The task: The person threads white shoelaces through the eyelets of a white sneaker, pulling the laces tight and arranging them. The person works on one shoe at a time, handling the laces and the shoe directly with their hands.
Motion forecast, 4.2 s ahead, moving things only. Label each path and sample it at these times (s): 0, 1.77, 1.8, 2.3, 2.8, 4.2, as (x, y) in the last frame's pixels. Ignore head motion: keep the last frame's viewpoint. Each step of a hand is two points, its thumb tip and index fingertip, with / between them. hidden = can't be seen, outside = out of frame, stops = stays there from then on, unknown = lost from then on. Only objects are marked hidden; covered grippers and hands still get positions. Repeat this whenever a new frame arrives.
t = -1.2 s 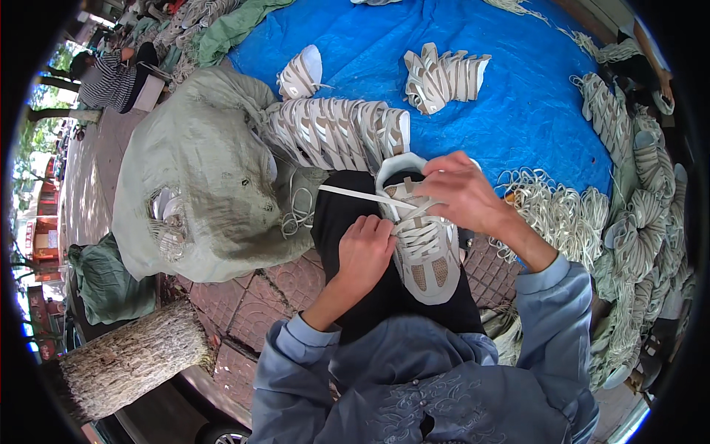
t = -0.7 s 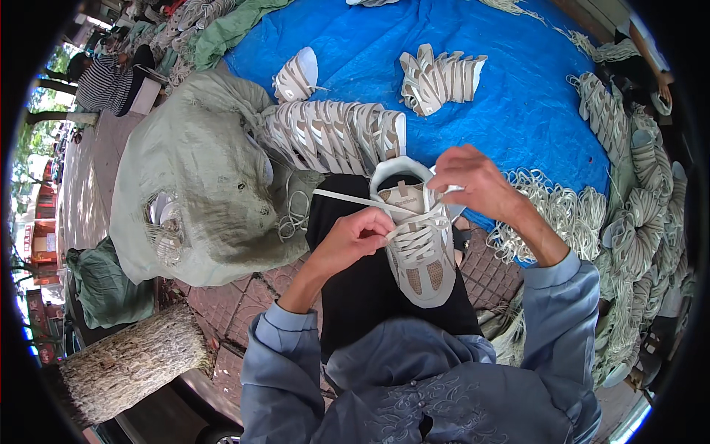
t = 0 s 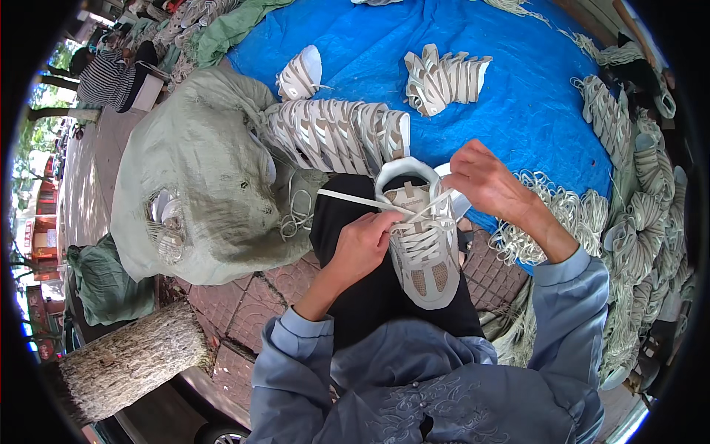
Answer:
left hand: (385, 231)/(398, 217) (334, 206)/(335, 202) (324, 209)/(325, 205) (321, 206)/(324, 197) (204, 187)/(210, 175) (168, 224)/(168, 216)
right hand: (463, 190)/(454, 185) (444, 221)/(447, 220) (444, 220)/(447, 219) (440, 169)/(435, 162) (431, 166)/(429, 154) (542, 117)/(532, 105)

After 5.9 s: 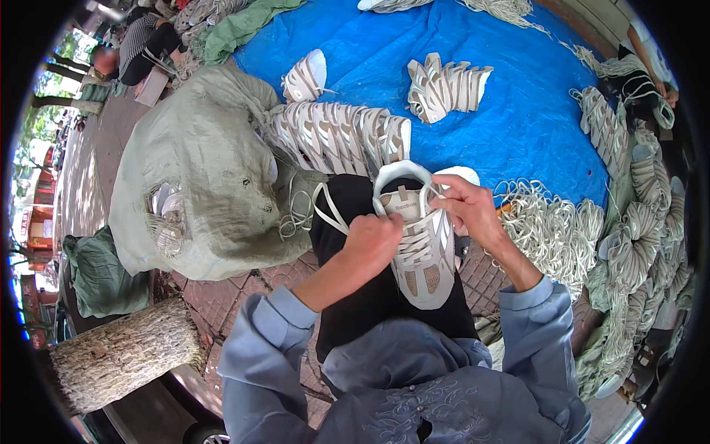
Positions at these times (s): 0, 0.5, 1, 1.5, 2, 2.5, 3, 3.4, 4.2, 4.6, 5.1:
white shoelace: (414, 233) (413, 231) (413, 237) (408, 239) (418, 227) (413, 221) (412, 219) (401, 229) (409, 242) (413, 229) (415, 231)
left hand: (387, 234)/(385, 228) (389, 219)/(385, 221) (415, 205)/(414, 207) (407, 217)/(403, 218) (363, 195)/(372, 192) (257, 178)/(257, 168) (279, 154)/(287, 154) (379, 209)/(382, 208) (395, 223)/(394, 217) (387, 218)/(382, 214) (396, 214)/(400, 210)
right hand: (437, 206)/(434, 194) (439, 217)/(440, 216) (435, 218)/(440, 218) (431, 215)/(432, 211) (420, 221)/(419, 218) (554, 132)/(545, 130) (454, 172)/(453, 167) (411, 242)/(414, 236) (409, 240)/(409, 236) (449, 205)/(447, 206) (442, 205)/(444, 203)

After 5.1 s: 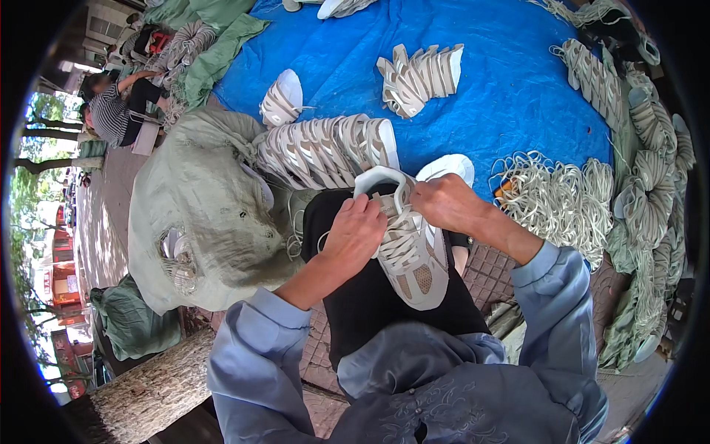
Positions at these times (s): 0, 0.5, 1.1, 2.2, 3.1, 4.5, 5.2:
white and beige sneaker upper: (406, 241) (407, 244) (406, 244) (401, 242) (451, 148) (390, 167) (390, 167)
white shoelace: (399, 236) (399, 244) (399, 244) (388, 232) (422, 152) (388, 203) (388, 203)
stack of laced sneaker uppers: (447, 170) (447, 170) (447, 170) (447, 170) (438, 198) (446, 173) (428, 77)
left hand: (377, 223)/(379, 219) (395, 209)/(394, 212) (395, 211)/(399, 206) (286, 163)/(285, 155) (439, 217)/(416, 210) (428, 192)/(416, 196) (407, 99)/(392, 93)
right hand: (423, 204)/(425, 202) (419, 212)/(424, 207) (421, 209)/(422, 211) (430, 220)/(420, 208) (443, 108)/(427, 102) (441, 209)/(430, 197) (417, 122)/(410, 101)

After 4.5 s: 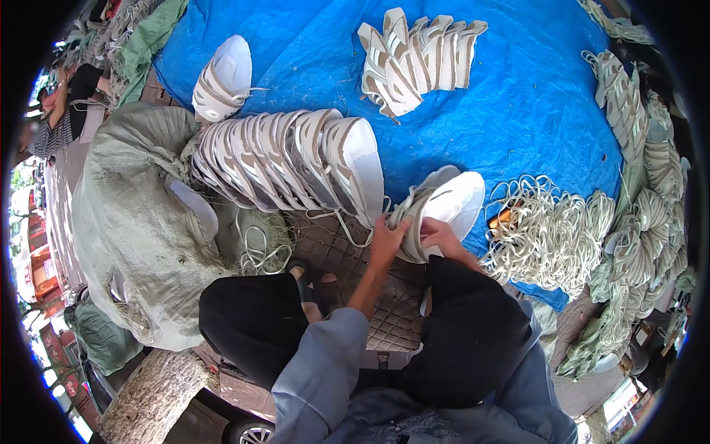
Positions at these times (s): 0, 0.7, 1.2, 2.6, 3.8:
stack of laced sneaker uppers: (437, 211) (458, 115) (274, 20) (247, 81) (243, 79)
small bunch of unlaced sneaker uppers: hidden hidden hidden (464, 48) (487, 143)
left hand: (408, 220)/(391, 215) (409, 147)/(379, 117) (236, 43)/(237, 39) (205, 94)/(198, 87) (451, 209)/(430, 188)
right hand: (422, 243)/(409, 224) (419, 187)/(411, 140) (257, 56)/(260, 42) (472, 39)/(477, 36) (409, 321)/(406, 326)

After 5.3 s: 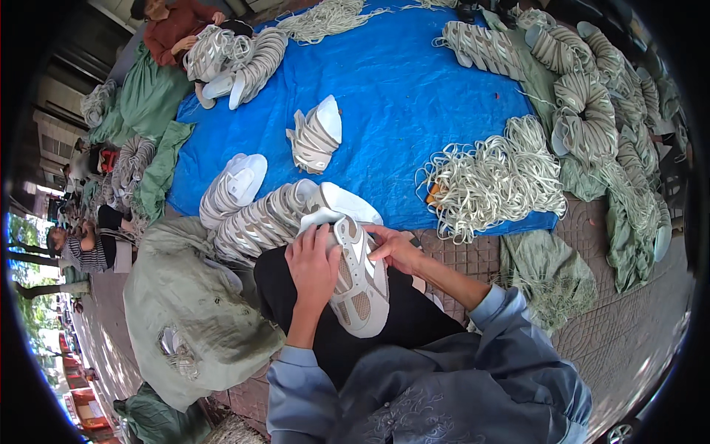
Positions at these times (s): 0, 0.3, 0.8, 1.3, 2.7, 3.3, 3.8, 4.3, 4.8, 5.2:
white and beige sneaker upper: (353, 275) (346, 271) (341, 258) (330, 258) (330, 258) (330, 258) (347, 259) (345, 264) stops
white shoelace: hidden hidden (439, 191) (364, 229) (335, 283) (367, 255) (351, 278) (355, 276) (356, 255) (357, 280)
left hand: (333, 251)/(321, 229) (325, 260)/(315, 240) (322, 264)/(314, 248) (357, 206)/(388, 203) (332, 279)/(353, 282) (380, 283)/(372, 262) (387, 318)/(374, 293) (388, 320)/(376, 297) (387, 322)/(374, 299) unknown
right hand: (369, 257)/(356, 230) (405, 238)/(402, 236) (428, 200)/(434, 200) (395, 259)/(388, 251) (363, 289)/(327, 266) (372, 254)/(362, 247) (357, 276)/(354, 273) (358, 275)/(361, 271) (360, 277)/(361, 275) (356, 277)/(358, 279)

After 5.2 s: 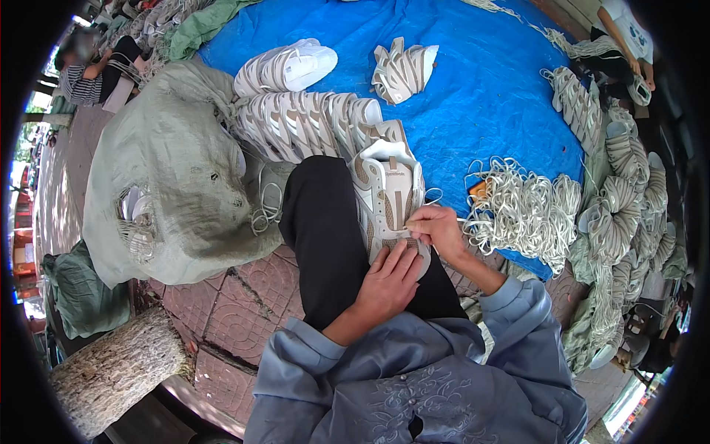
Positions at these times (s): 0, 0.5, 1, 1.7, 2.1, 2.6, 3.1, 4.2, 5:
white shoelace: (408, 229) (405, 232) (406, 231) (401, 228) (445, 205) (395, 225) (401, 228) (390, 229) (408, 226)
right hand: (409, 225)/(410, 229) (406, 233)/(408, 228) (419, 220)/(418, 220) (407, 226)/(404, 222) (400, 221)/(399, 216) (401, 222)/(396, 217) (409, 229)/(407, 216) (498, 224)/(501, 224) (616, 146)/(607, 130)

